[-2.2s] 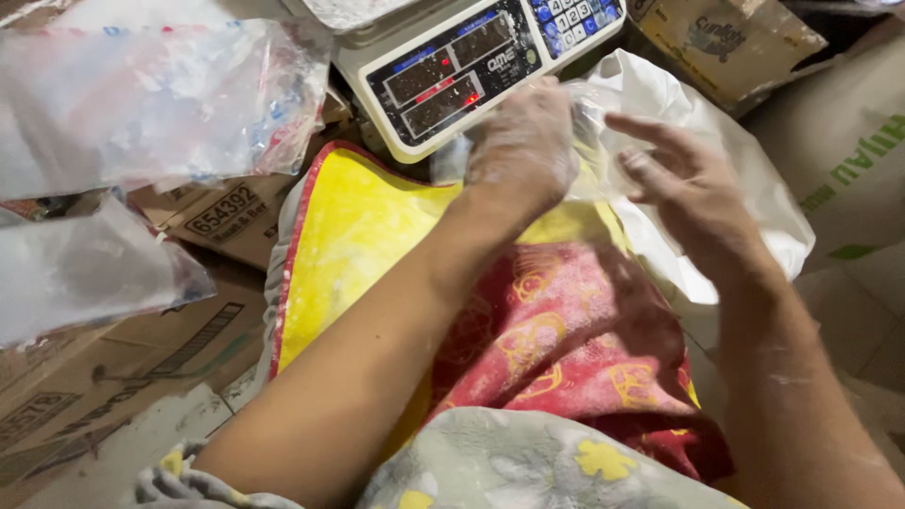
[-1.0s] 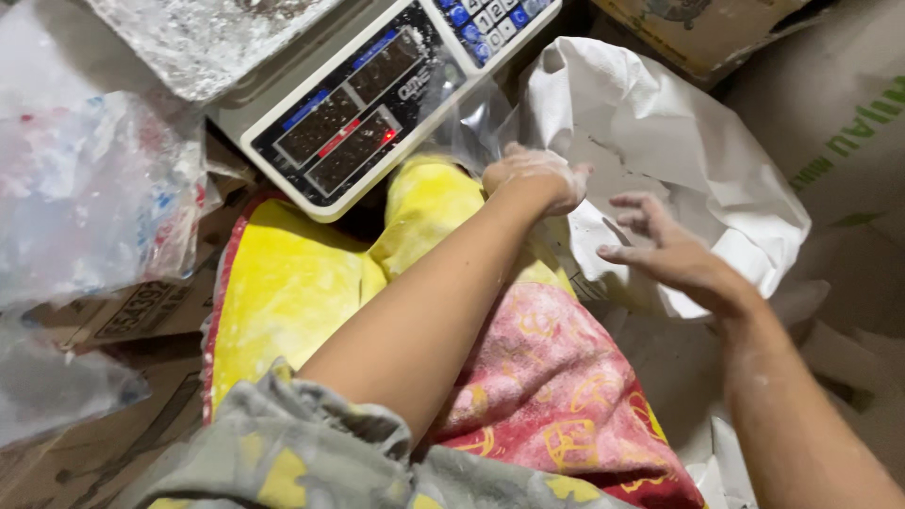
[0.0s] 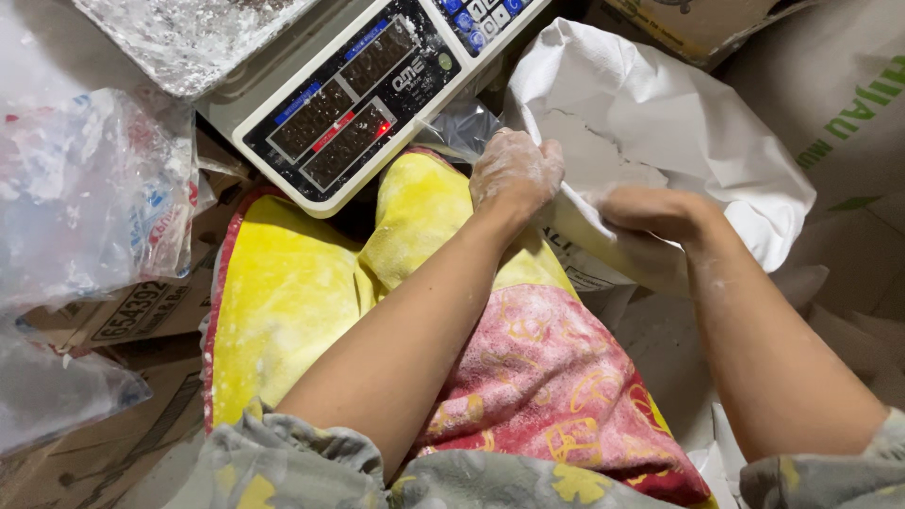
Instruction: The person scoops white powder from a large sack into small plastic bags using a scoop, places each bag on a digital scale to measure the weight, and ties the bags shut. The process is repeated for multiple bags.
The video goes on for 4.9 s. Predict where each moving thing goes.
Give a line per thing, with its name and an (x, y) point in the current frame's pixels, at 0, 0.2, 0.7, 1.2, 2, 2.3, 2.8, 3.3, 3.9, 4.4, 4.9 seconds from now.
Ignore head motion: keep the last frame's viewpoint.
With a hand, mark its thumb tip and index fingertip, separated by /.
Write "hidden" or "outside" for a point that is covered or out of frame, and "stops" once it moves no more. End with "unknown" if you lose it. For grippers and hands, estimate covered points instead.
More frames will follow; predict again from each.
small clear plastic bag: (464, 127) (465, 125) (463, 117) (477, 118) (501, 119) (501, 123) (499, 123) (498, 119) stops
translucent plastic scoop: hidden hidden (623, 230) (604, 232) (606, 247) (610, 258) (619, 250) (616, 255) (627, 249) (634, 225) (628, 221)
white powder sack: (653, 156) (644, 164) (637, 167) stops
left hand: (550, 139)/(523, 150) (552, 143)/(522, 151) (552, 99)/(538, 130) (498, 110)/(515, 98) (471, 115)/(497, 91) (468, 119)/(496, 97) (465, 121)/(492, 84) (462, 123)/(484, 75) (464, 117)/(482, 79) (467, 97)/(477, 75) (469, 118)/(483, 100)
right hand: (591, 180)/(577, 205) (581, 230)/(576, 254) (610, 184)/(623, 185) (579, 201)/(598, 193) (573, 198)/(588, 185) (548, 215)/(561, 201) (576, 212)/(575, 212) (574, 211)/(586, 196) (568, 227)/(566, 223) (592, 170)/(600, 168) (562, 198)/(571, 187)

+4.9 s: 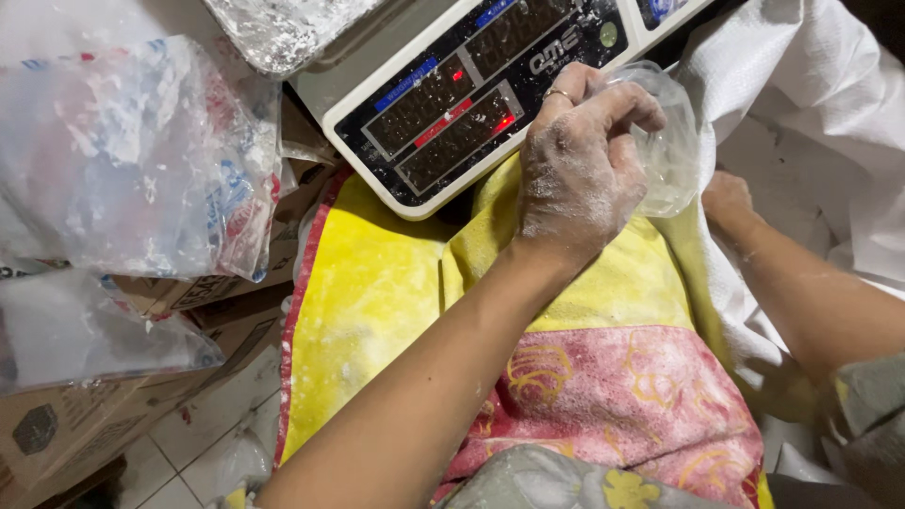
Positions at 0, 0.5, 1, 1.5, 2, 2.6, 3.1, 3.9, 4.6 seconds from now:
small clear plastic bag: (662, 144) (663, 147) (672, 148) (663, 147) (728, 137) (773, 42) outside outside (855, 140)
translucent plastic scoop: (752, 239) (750, 240) (747, 241) (745, 238) (853, 206) outside outside outside outside
left hand: (620, 140)/(651, 120) (600, 144)/(650, 110) (623, 158)/(651, 102) (610, 159)/(643, 100) (678, 173)/(698, 84) outside outside outside (813, 157)/(888, 31)
right hand: (670, 190)/(683, 175) (689, 206)/(705, 203) (723, 233)/(754, 248) (812, 229)/(798, 240) outside outside unknown

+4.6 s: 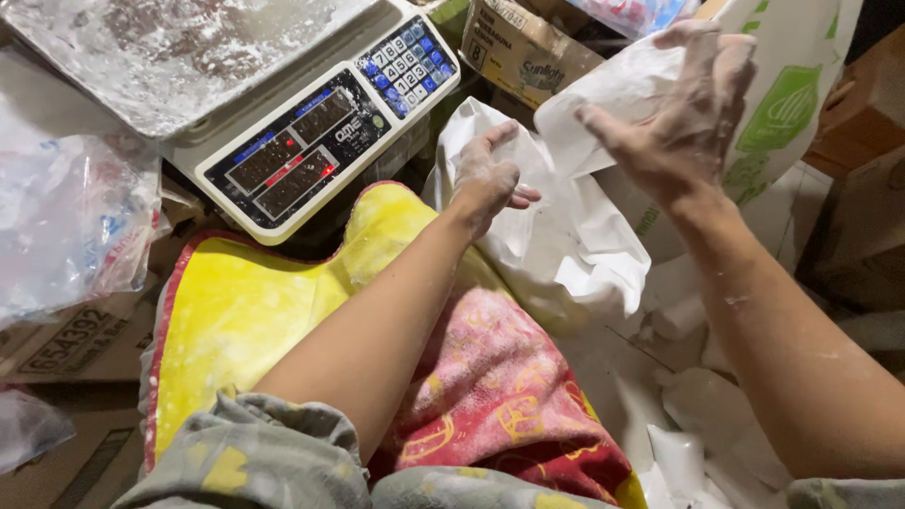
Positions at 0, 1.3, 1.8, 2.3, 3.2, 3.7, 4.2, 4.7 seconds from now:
small clear plastic bag: (523, 170) (486, 168) (477, 162) (482, 159) (477, 171) (475, 178) (472, 175) (472, 163)
translucent plastic scoop: (615, 102) hidden (551, 297) (560, 291) (544, 255) (574, 252) (568, 185) (538, 142)
left hand: (507, 178)/(512, 126) (466, 186)/(460, 137) (460, 177)/(458, 131) (460, 171)/(460, 124) (457, 183)/(447, 137) (456, 188)/(445, 141) (457, 193)/(442, 143) (462, 185)/(445, 143)
right hand: (596, 118)/(670, 49) (539, 247)/(541, 229) (535, 279)/(542, 278) (539, 283)/(540, 276) (548, 255)/(535, 237) (600, 229)/(587, 218) (614, 165)/(608, 168) (572, 113)/(571, 108)

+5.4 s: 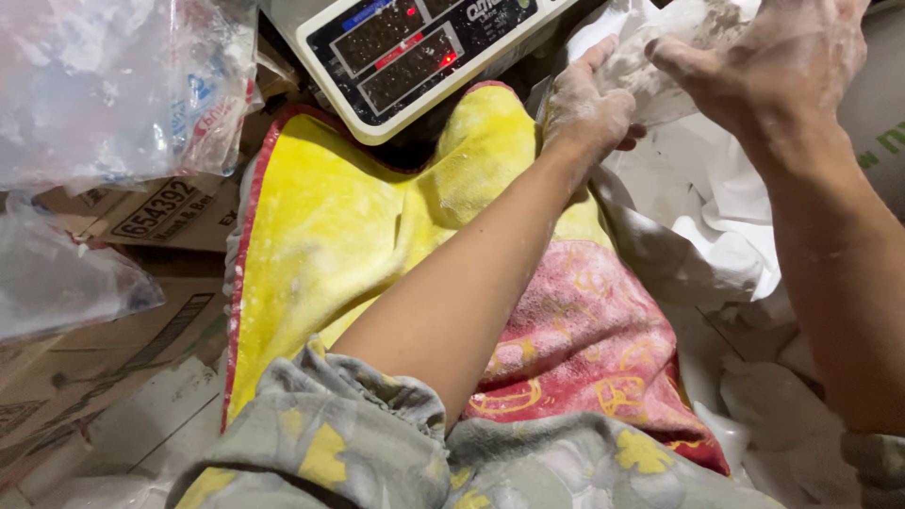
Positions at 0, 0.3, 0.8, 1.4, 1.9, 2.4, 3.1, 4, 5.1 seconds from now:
small clear plastic bag: (622, 71) (621, 55) (620, 59) (624, 67) (634, 86) (635, 118) (734, 72) outside outside
translucent plastic scoop: (686, 49) (698, 30) (690, 54) (740, 68) (701, 160) hidden hidden hidden hidden
left hand: (621, 100)/(614, 33) (619, 97)/(614, 31) (615, 101)/(612, 27) (609, 94)/(608, 27) (612, 115)/(614, 47) (606, 129)/(616, 70) outside unknown
right hand: (679, 60)/outside (684, 57)/outside (719, 56)/(759, 23) (804, 36)/(813, 26) (712, 116)/(720, 109) (644, 141)/(628, 145) outside unknown

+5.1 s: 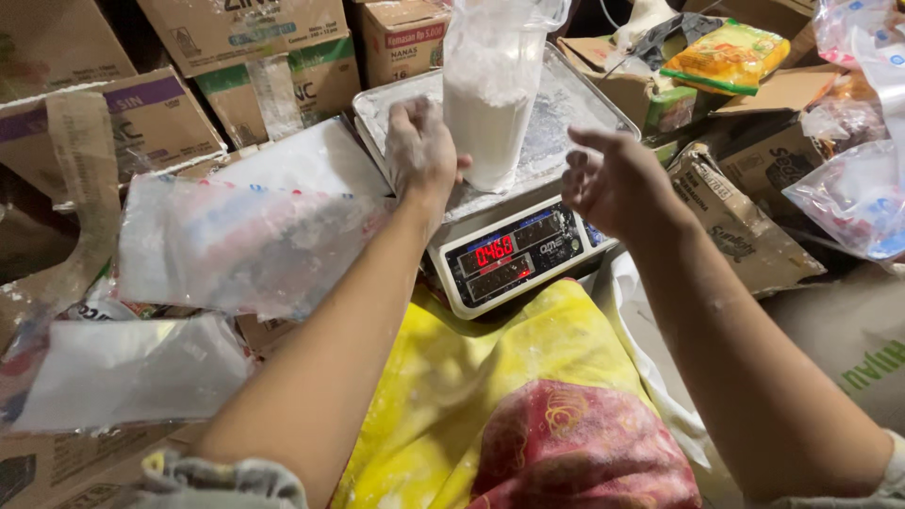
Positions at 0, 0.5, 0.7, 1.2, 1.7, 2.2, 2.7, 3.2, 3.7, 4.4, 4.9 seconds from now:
blue plastic spoon: outside outside outside outside outside outside outside outside outside (760, 248) (696, 293)
left hand: (430, 102)/(431, 107) (430, 242)/(381, 195) (390, 265)/(365, 236) (385, 271)/(344, 238) (487, 282)/(486, 253) (647, 290)/(652, 266) (680, 328)/(685, 306) (651, 336)/(651, 318) (644, 345)/(640, 327) (733, 270)/(737, 295) (692, 319)/(689, 327)
right hand: (572, 133)/(579, 144) (537, 214)/(546, 222) (509, 230)/(517, 236) (466, 248)/(476, 252) (516, 256)/(523, 256) (697, 252)/(709, 247) (855, 222)/(888, 209) (857, 212)/(898, 204) (869, 200)/(874, 194) (737, 333)/(768, 296) (722, 333)/(701, 302)

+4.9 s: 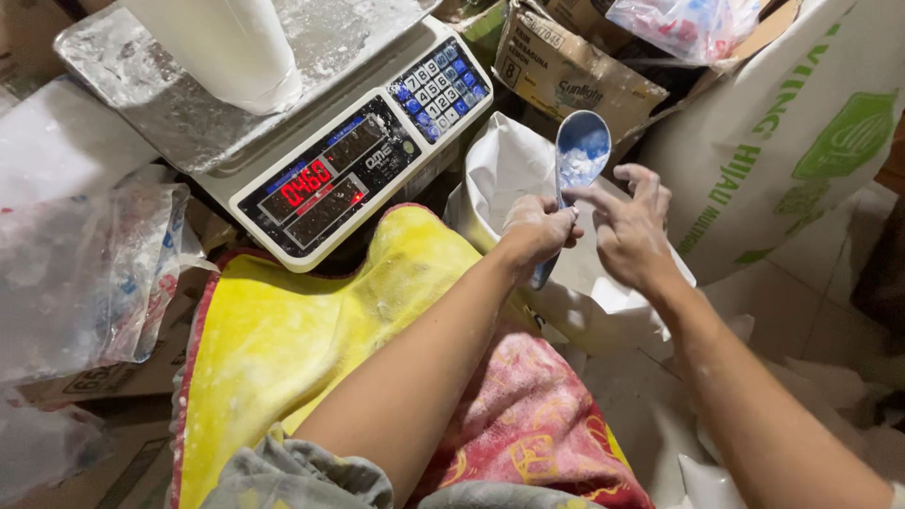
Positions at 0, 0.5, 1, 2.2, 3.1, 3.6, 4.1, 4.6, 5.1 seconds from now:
blue plastic spoon: (570, 181) (564, 194) (577, 217) (570, 235) (531, 246) (525, 249) (518, 254) (562, 229) (598, 230)
white powder sack: (566, 240) (566, 240) (566, 240) (561, 209) (557, 194) (557, 196) (561, 203) (574, 234) (579, 253)
left hand: (576, 208)/(577, 217) (572, 212)/(574, 226) (590, 228)/(585, 237) (548, 315)/(556, 296) (585, 292)/(554, 272) (543, 305)/(551, 285) (555, 307)/(553, 277) (580, 291)/(569, 281) (588, 278)/(585, 269)
right hand: (603, 216)/(575, 189) (600, 197)/(611, 215) (597, 236)/(586, 237) (578, 245)/(572, 250) (544, 253)/(546, 265) (527, 278)/(530, 289) (534, 255)/(536, 262) (597, 241)/(593, 243) (642, 245)/(634, 247)

